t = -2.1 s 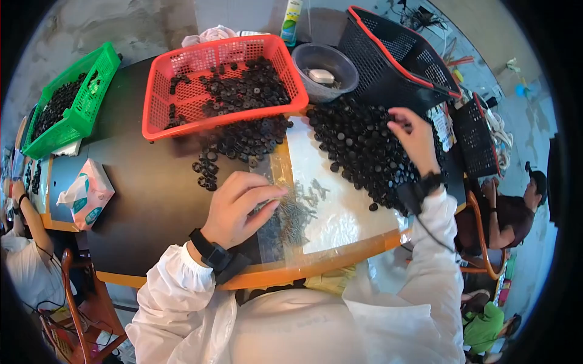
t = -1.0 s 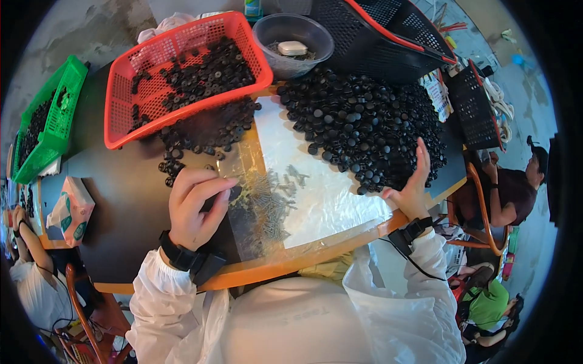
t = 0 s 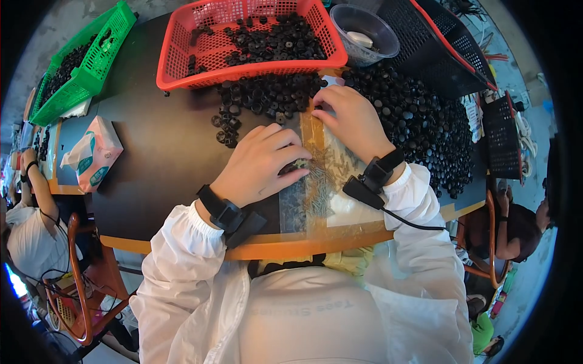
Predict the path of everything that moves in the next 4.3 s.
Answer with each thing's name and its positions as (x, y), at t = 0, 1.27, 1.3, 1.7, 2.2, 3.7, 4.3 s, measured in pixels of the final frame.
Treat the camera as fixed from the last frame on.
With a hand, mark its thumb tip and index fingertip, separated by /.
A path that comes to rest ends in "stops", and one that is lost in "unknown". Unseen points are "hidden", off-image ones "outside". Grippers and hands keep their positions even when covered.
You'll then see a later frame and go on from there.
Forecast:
left hand: (301, 172)/(308, 158) (307, 137)/(313, 121) (307, 138)/(313, 122) (305, 144)/(310, 118) (307, 146)/(310, 108) (305, 150)/(312, 102) (308, 146)/(312, 108)
right hand: (320, 114)/(320, 102) (327, 140)/(324, 123) (326, 140)/(324, 124) (325, 144)/(321, 130) stops

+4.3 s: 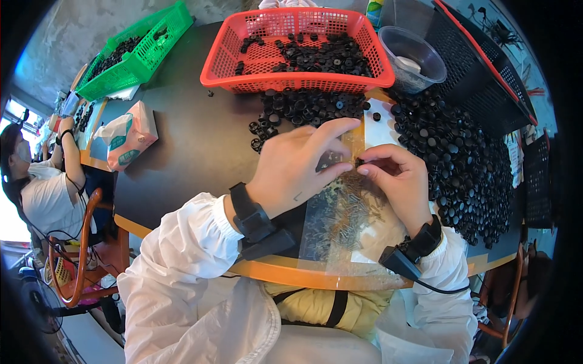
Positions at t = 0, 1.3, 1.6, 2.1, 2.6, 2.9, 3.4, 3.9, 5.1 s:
small black plastic wheel: (360, 163) (358, 162) (355, 167) (354, 170) (354, 175) (355, 174) (355, 173) (359, 177) hidden
small black plastic wheel: hidden (344, 164) (342, 166) (342, 168) (345, 175) (345, 173) (345, 173) (347, 177) hidden
left hand: (345, 169)/(353, 127) (336, 174)/(342, 155) (335, 177)/(337, 155) (331, 175)/(343, 156) (342, 186)/(345, 163) (342, 186)/(347, 162) (338, 183)/(345, 163) (335, 184)/(345, 166) (339, 204)/(351, 197)
right hand: (362, 170)/(361, 158) (360, 172)/(363, 154) (356, 177)/(360, 158) (355, 181)/(357, 160) (354, 184)/(359, 167) (356, 184)/(359, 166) (358, 183)/(358, 163) (357, 186)/(363, 171) (344, 210)/(336, 194)

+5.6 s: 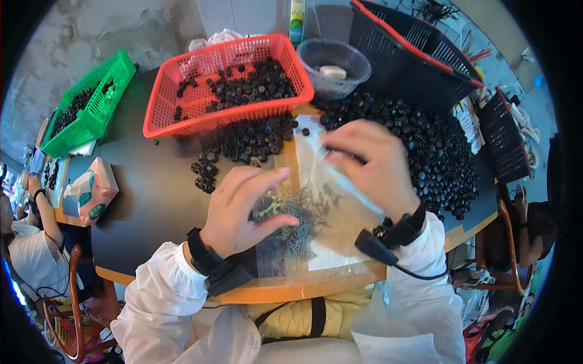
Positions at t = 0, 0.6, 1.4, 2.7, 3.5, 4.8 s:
left hand: (292, 214)/(288, 173) (277, 211)/(268, 159) (308, 298)/(344, 236) (324, 256)/(336, 181) (333, 305)/(305, 295) (296, 272)/(290, 257)
right hand: (333, 158)/(329, 140) (348, 142)/(373, 73) (283, 270)/(285, 257) (291, 213)/(337, 119) (293, 269)/(276, 247) (288, 306)/(271, 234)

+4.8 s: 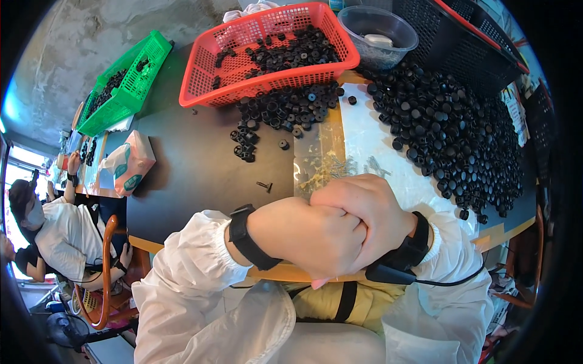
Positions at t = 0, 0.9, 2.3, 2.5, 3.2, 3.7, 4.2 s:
left hand: (333, 251)/(328, 234) (285, 151)/(282, 138) (293, 144)/(297, 130) (294, 143)/(296, 129) (319, 171)/(323, 150) (319, 173)/(320, 151) (317, 170)/(316, 152)
right hand: (318, 287)/(311, 207) (356, 144)/(345, 132) (338, 163)/(343, 156) (338, 166)/(337, 154) (336, 162)/(333, 152) (340, 162)/(338, 150) (342, 164)/(339, 154)

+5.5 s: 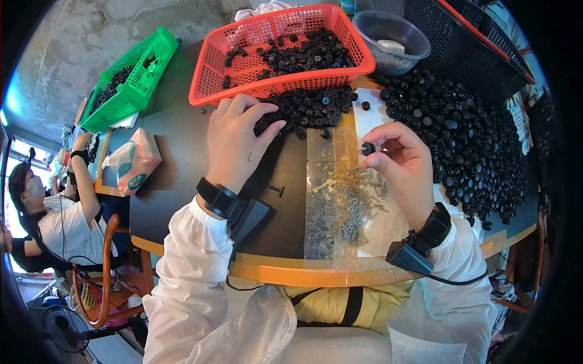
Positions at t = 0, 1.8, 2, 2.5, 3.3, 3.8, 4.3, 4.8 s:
small black plastic wheel: (367, 149) (349, 171) (347, 173) (350, 182) (347, 173) (347, 173) (347, 177) hidden
small black plastic wheel: hidden (337, 171) (336, 172) (341, 182) (337, 172) (335, 172) (337, 176) (338, 183)
left hand: (274, 123)/(271, 108) (333, 186)/(335, 159) (334, 185)/(336, 159) (343, 199)/(335, 169) (341, 193)/(331, 161) (340, 192)/(332, 159) (339, 191)/(335, 161) (334, 196)/(345, 169)
right hand: (362, 159)/(367, 137) (344, 186)/(351, 166) (343, 186)/(351, 168) (344, 194)/(354, 172) (348, 188)/(346, 158) (348, 185)/(352, 166) (348, 187)/(353, 172) (343, 197)/(331, 168)

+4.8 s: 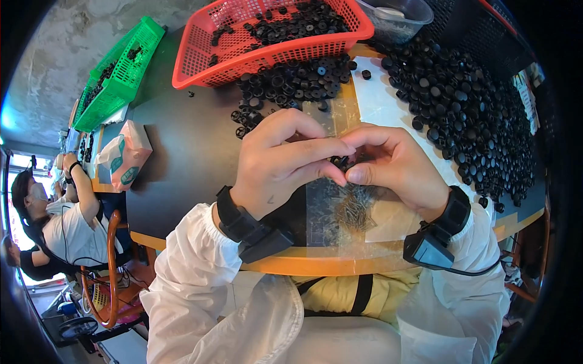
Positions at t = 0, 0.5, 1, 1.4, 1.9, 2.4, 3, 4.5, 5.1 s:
small black plastic wheel: (339, 162) (338, 174) (338, 186) (341, 180) hidden hidden hidden hidden hidden
small metal pin: hidden hidden hidden hidden hidden hidden hidden (365, 150) (377, 135)
left hand: (335, 176)/(346, 146) (343, 189)/(353, 158) (336, 201)/(348, 169) (342, 195)/(348, 167) (344, 167)/(334, 133) (343, 191)/(353, 181) (342, 187)/(352, 181) (346, 174)/(345, 146) (352, 174)/(350, 149)
right hand: (345, 178)/(330, 145) (348, 182)/(337, 158) (340, 207)/(325, 172) (339, 189)/(340, 173) (429, 78)/(433, 58) (493, 78)/(495, 65) (495, 74)/(493, 65) (374, 155)/(366, 142) (383, 136)/(381, 122)

